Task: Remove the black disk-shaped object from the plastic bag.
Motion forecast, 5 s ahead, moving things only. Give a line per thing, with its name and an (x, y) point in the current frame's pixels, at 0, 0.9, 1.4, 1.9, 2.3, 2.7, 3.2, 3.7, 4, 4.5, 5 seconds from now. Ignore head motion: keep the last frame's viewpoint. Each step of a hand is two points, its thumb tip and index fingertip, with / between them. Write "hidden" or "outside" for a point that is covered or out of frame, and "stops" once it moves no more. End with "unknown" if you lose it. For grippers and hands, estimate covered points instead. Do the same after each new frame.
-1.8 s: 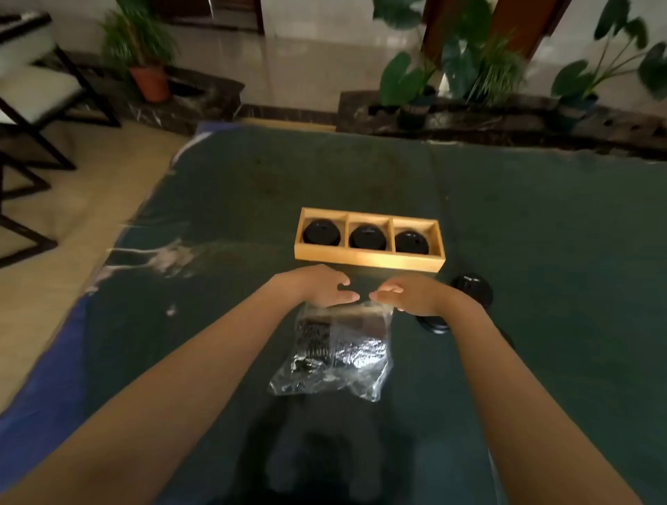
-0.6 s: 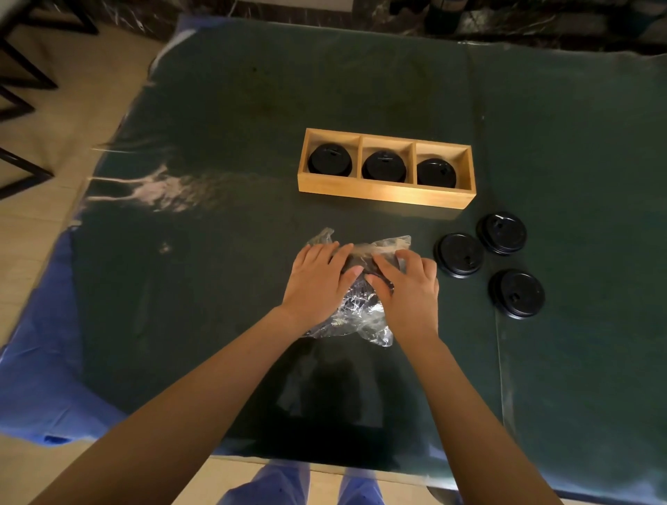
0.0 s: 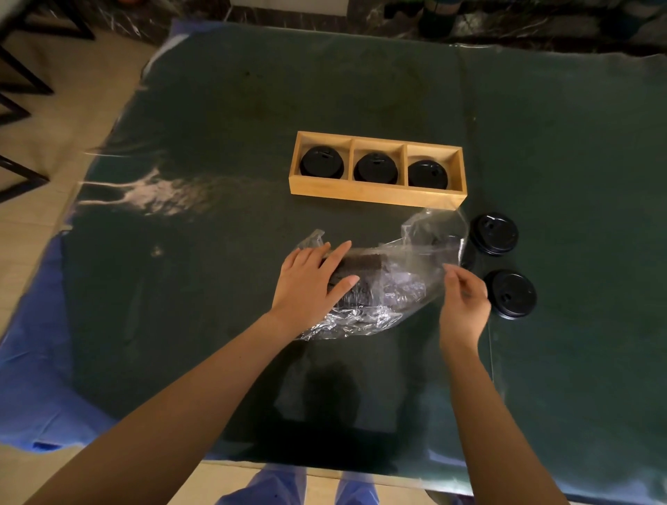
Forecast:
clear plastic bag: (380, 283) (395, 282) (403, 305) stops
stack of black cup lids: (370, 279) (382, 281) (384, 283) (385, 283) (383, 283) (383, 283) (385, 286) (387, 283) (388, 285) (404, 285) (407, 280)
left hand: (353, 274)/(345, 240) (358, 285)/(344, 254) (357, 282)/(343, 254) (358, 285)/(344, 256) (355, 284)/(342, 256) (355, 284)/(342, 255) (356, 282)/(345, 254) (356, 282)/(346, 253) (363, 294)/(354, 251) (362, 297)/(352, 257) (362, 297)/(352, 258)
right hand: (450, 271)/(444, 263) (405, 314)/(407, 297) (466, 365)/(473, 377) (425, 283)/(436, 280) (446, 265)/(445, 270) (446, 261)/(441, 269) (454, 297)/(439, 285) (378, 317)/(380, 247) (372, 317)/(375, 253) (399, 311)/(404, 252) (387, 287)/(406, 256)

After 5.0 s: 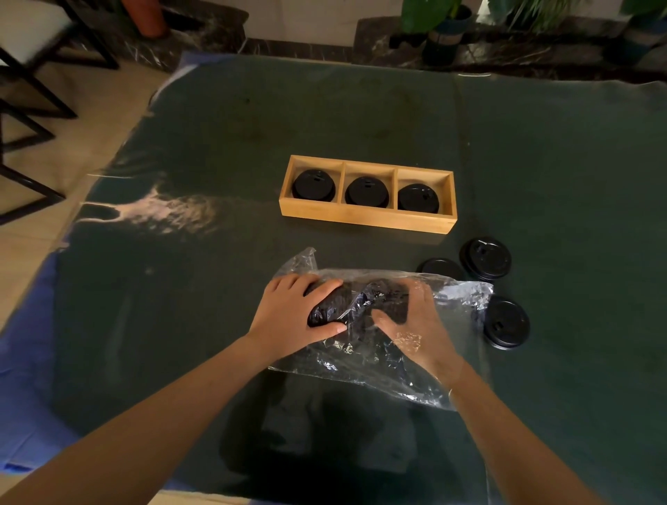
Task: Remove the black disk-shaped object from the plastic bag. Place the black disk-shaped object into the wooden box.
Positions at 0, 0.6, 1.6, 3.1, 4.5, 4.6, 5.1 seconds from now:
clear plastic bag: (380, 333) (380, 332) (383, 325) (367, 327) (384, 328) (381, 329) (386, 321)
stack of black cup lids: (388, 306) (419, 321) (325, 147) (305, 180) (313, 180) stops
left hand: (341, 323)/(335, 281) (343, 325)/(336, 281) (342, 324)/(335, 281) (344, 327)/(334, 283) (342, 324)/(335, 277) (341, 324)/(334, 276) (338, 323)/(322, 274)
right hand: (368, 313)/(390, 281) (429, 330)/(426, 300) (333, 146)/(340, 135) (310, 180)/(314, 161) (401, 326)/(390, 297) (382, 340)/(375, 284) (319, 343)/(329, 266)

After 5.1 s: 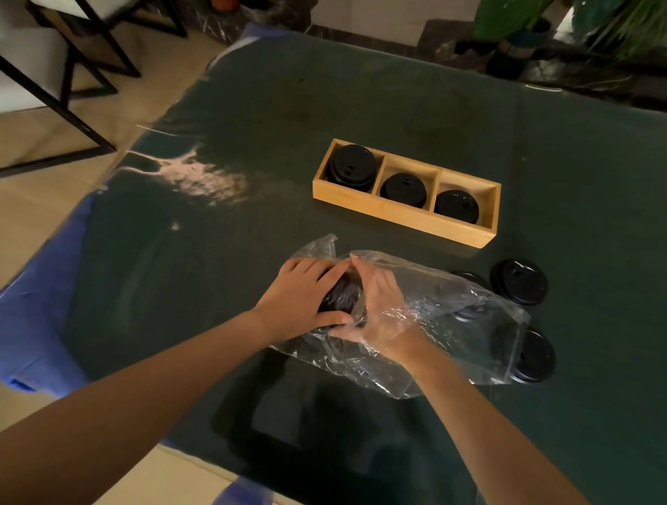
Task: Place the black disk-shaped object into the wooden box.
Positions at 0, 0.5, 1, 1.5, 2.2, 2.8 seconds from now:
stack of black cup lids: (349, 295) (375, 303) (376, 300) (408, 310) (464, 143) (405, 177)
left hand: (351, 314)/(343, 262) (349, 315)/(346, 275) stops
right hand: (327, 330)/(353, 255) (359, 333)/(370, 271) (359, 319)/(380, 265) (401, 319)/(422, 284) (463, 133)/(483, 124) (409, 163)/(429, 168)

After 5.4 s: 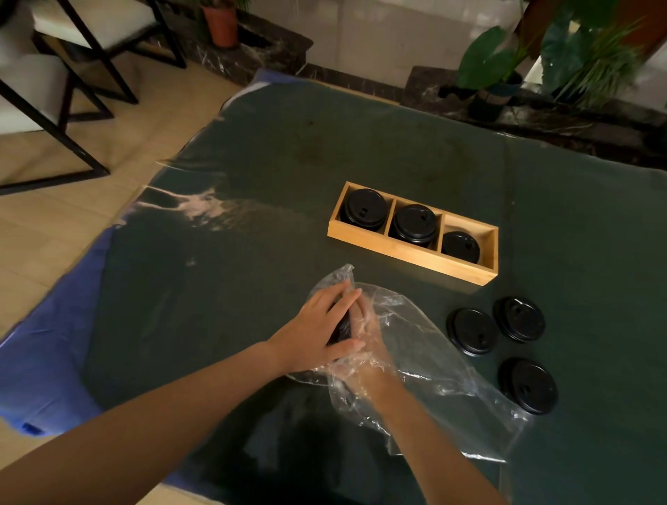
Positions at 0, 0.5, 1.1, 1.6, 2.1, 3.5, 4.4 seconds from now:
clear plastic bag: (406, 370) (403, 367) (403, 367) (404, 365) (388, 367) (385, 386) (380, 378)
stack of black cup lids: (342, 325) (348, 325) (356, 320) (385, 333) (413, 372) (468, 231) (464, 237)
left hand: (363, 339)/(357, 287) (361, 337)/(356, 281) (369, 333)/(361, 283) (384, 327)/(385, 289) (405, 316)/(413, 284) (395, 348)/(394, 314) (398, 346)/(392, 319)
right hand: (318, 306)/(358, 287) (328, 347)/(351, 297) (331, 326)/(362, 293) (373, 357)/(394, 315) (417, 398)/(434, 350) (477, 224)/(478, 226) (478, 230)/(476, 222)

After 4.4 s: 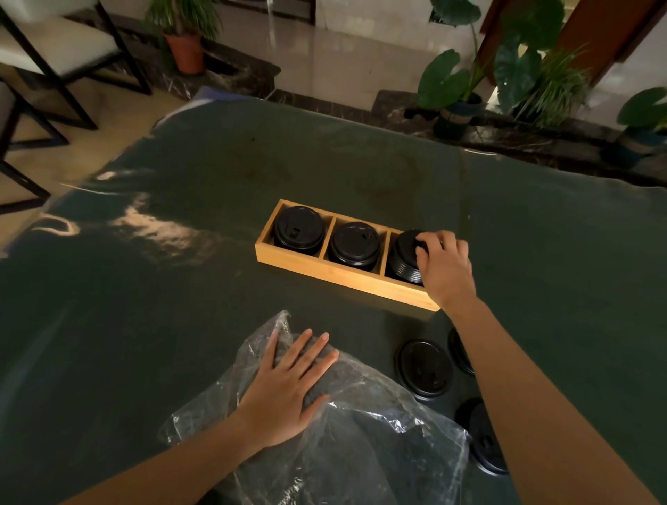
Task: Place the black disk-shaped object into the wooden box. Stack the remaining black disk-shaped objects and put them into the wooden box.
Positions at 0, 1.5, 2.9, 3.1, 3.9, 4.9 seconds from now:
clear plastic bag: (328, 427) (307, 394) stops
black cup lid: (423, 368) (442, 373) (488, 356) (470, 346) hidden hidden
black cup lid: (483, 437) (501, 438) (526, 351) (501, 344) (484, 346) (453, 286)
left hand: (331, 394)/(329, 358) (449, 402)/(443, 333) (498, 385)/(485, 308) (474, 371)/(466, 301) (475, 339)/(458, 324) (444, 290)/(434, 273)
right hand: (422, 247)/(422, 239) (475, 453)/(513, 402) (506, 366)/(546, 329) (483, 360)/(517, 320) (510, 349)/(508, 357) (479, 281)/(491, 269)

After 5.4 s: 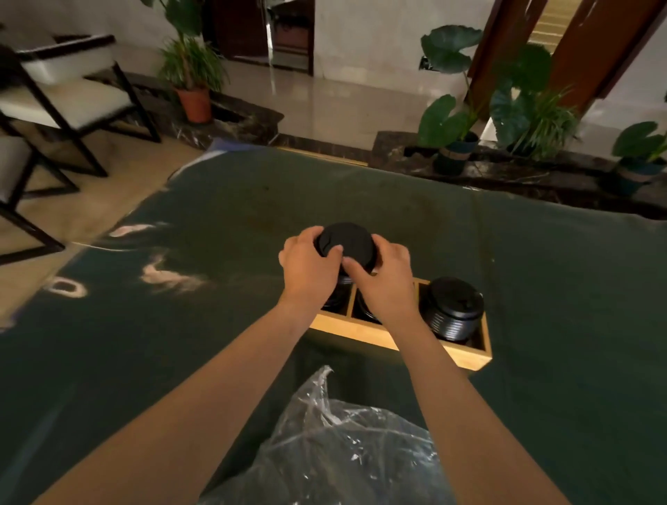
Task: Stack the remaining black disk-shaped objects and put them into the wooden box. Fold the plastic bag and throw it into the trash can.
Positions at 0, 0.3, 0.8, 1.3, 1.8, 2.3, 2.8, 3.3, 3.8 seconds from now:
clear plastic bag: (339, 453) (339, 453) (339, 453) (339, 453) (352, 487) (356, 480) (391, 467) (454, 325) outside
black cup lid: (346, 248) (331, 269) (327, 273) stops
left hand: (335, 245)/(321, 231) (319, 260)/(307, 246) (317, 267)/(304, 251) (319, 268)/(301, 242) (294, 320)/(282, 308) (220, 480)/(217, 481) (325, 453)/(321, 432) (390, 304)/(391, 279) unknown
right hand: (343, 258)/(366, 234) (321, 281)/(343, 260) (321, 284)/(346, 265) (331, 285)/(356, 261) (349, 412)/(359, 404) (376, 421)/(382, 424) (433, 387)/(436, 404) (625, 225)/(602, 255) unknown

